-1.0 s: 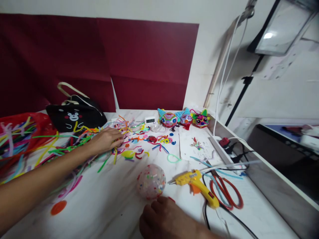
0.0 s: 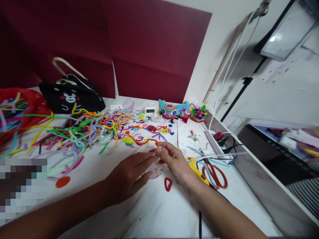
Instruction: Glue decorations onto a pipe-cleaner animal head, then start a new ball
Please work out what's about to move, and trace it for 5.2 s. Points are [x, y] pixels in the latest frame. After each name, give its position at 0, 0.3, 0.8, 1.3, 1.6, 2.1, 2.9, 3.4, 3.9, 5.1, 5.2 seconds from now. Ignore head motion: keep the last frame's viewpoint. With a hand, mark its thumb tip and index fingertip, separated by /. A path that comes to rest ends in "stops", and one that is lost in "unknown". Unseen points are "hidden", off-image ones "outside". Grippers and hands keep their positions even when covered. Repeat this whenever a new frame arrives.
yellow hot glue gun: [194, 166] [194, 166] [194, 166] [194, 166] [194, 166] [194, 166] [193, 166] [185, 153] [179, 162] [187, 156] [188, 157]
speckled clear plastic half-ball: [156, 170] [156, 170] [156, 170] [156, 170] [156, 170] [156, 170] [152, 164] [152, 165] [151, 165] [143, 150] [142, 148]
orange pipe cleaner with lilac end: [142, 142] [142, 141] [153, 163] [157, 173] [155, 177] [148, 185] [145, 178] [148, 179] [150, 179] [142, 160] [141, 157]
left hand: [149, 172]/[162, 156] [149, 174]/[160, 164] [150, 163]/[156, 161] [147, 171]/[148, 177] [147, 173]/[148, 178] [144, 179]/[135, 187] [140, 169]/[140, 159] [144, 174]/[146, 151] [145, 178]/[147, 153] [140, 166]/[139, 140] [139, 163]/[137, 139]
right hand: [155, 150]/[155, 146] [157, 154]/[155, 155] [174, 163]/[171, 167] [186, 178]/[184, 187] [177, 192]/[175, 182] [176, 173]/[172, 174] [200, 177]/[199, 173] [187, 166]/[190, 159] [176, 171]/[180, 165] [184, 164]/[189, 164] [184, 166]/[190, 166]

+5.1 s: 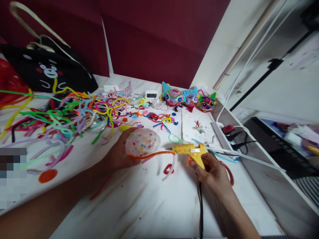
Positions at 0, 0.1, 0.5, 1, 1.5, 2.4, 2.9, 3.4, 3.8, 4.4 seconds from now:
yellow hot glue gun: [193, 151] [193, 152] [190, 159] [184, 161] [173, 164] [173, 164] [173, 164] [173, 164] [173, 164] [186, 162]
speckled clear plastic half-ball: [143, 143] [142, 141] [147, 151] [146, 160] [165, 145] [188, 145] [190, 160] [162, 169] [152, 167] [149, 158]
speckled clear plastic half-ball: hidden hidden hidden hidden [128, 137] [122, 133] stops
orange pipe cleaner with lilac end: [142, 157] [141, 153] [144, 166] [142, 179] [137, 154] [126, 148] stops
left hand: [140, 162]/[137, 130] [139, 158]/[136, 129] [142, 171]/[141, 135] [143, 181]/[142, 145] [135, 155]/[124, 124] [138, 164]/[150, 157] [139, 155]/[146, 146] [139, 186]/[151, 149] [148, 191]/[150, 149] [145, 174]/[147, 144]
right hand: [190, 161]/[195, 160] [190, 162]/[195, 161] [192, 168]/[194, 165] [162, 160]/[163, 171] [176, 150]/[178, 158] [207, 154]/[199, 143] [209, 171]/[204, 151] [181, 173]/[173, 173] [176, 172]/[171, 174] [194, 174]/[195, 172]

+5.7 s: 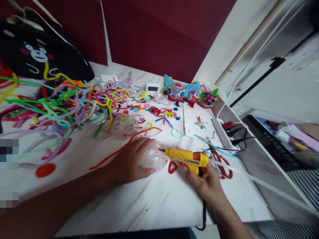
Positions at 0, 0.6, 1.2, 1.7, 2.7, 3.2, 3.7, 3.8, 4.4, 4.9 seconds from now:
yellow hot glue gun: [189, 158] [187, 159] [185, 159] [185, 162] [184, 166] stops
right hand: [184, 167]/[186, 160] [182, 171]/[185, 161] [181, 171]/[180, 165] [182, 172]/[184, 162] [182, 175]/[183, 167] stops

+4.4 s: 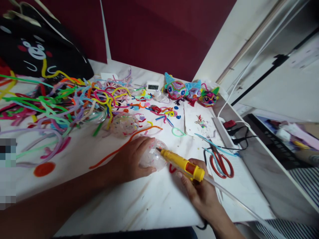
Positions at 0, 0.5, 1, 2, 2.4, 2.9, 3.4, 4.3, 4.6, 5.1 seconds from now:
yellow hot glue gun: [184, 165] [185, 166] [186, 167] [185, 166] [184, 166] [184, 166] [183, 166] [183, 166] [183, 165] [184, 156]
orange pipe cleaner with lilac end: [128, 141] [128, 141] [128, 141] [128, 141] [128, 141] [128, 141] [128, 141] [128, 141] [128, 141] [107, 145]
left hand: [153, 168]/[157, 141] [154, 169]/[157, 140] [154, 170]/[157, 140] [154, 169]/[157, 140] [153, 168]/[156, 140] [153, 168]/[156, 141] [153, 167]/[156, 141] [146, 149]/[154, 139] [148, 137]/[151, 139] [149, 132]/[153, 130]
right hand: [182, 174]/[183, 167] [183, 175]/[183, 166] [183, 174]/[184, 166] [183, 175]/[184, 168] [184, 174]/[184, 167] [184, 174]/[184, 168] [185, 173]/[184, 167] [185, 175]/[185, 168] [185, 174]/[185, 167] [185, 166]/[184, 161]

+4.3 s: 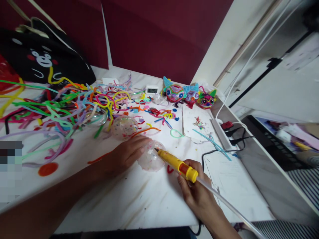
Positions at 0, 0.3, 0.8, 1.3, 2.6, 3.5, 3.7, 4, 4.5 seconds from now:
yellow hot glue gun: [179, 166] [180, 165] [181, 156] [180, 162] [179, 161] [180, 163] stops
orange pipe cleaner with lilac end: [134, 135] [134, 135] [107, 147] [104, 149] [124, 121] [121, 126] [126, 125] [137, 119] [135, 124]
left hand: [144, 150]/[152, 140] [146, 138]/[149, 140] [147, 134]/[151, 132] [144, 132]/[149, 130] [139, 128]/[143, 123] [132, 121]/[134, 121] [132, 125]/[134, 125] [130, 124]/[131, 124] [127, 131]/[129, 131]
right hand: [181, 174]/[181, 168] [181, 174]/[181, 167] [181, 166]/[181, 161] [181, 169]/[182, 162] [183, 169]/[182, 162] [182, 170]/[181, 164] stops

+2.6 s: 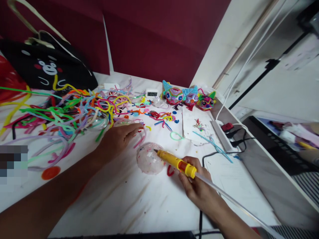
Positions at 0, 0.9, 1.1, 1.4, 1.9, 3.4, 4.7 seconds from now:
orange pipe cleaner with lilac end: [125, 124] [121, 130] [126, 129] [137, 122] [135, 128] [100, 113] [116, 128]
left hand: [139, 131]/[143, 127] [132, 124]/[133, 125] [131, 128]/[134, 128] [130, 127]/[131, 127] [127, 134]/[129, 134] [110, 119]/[114, 115] [98, 114]/[96, 113]

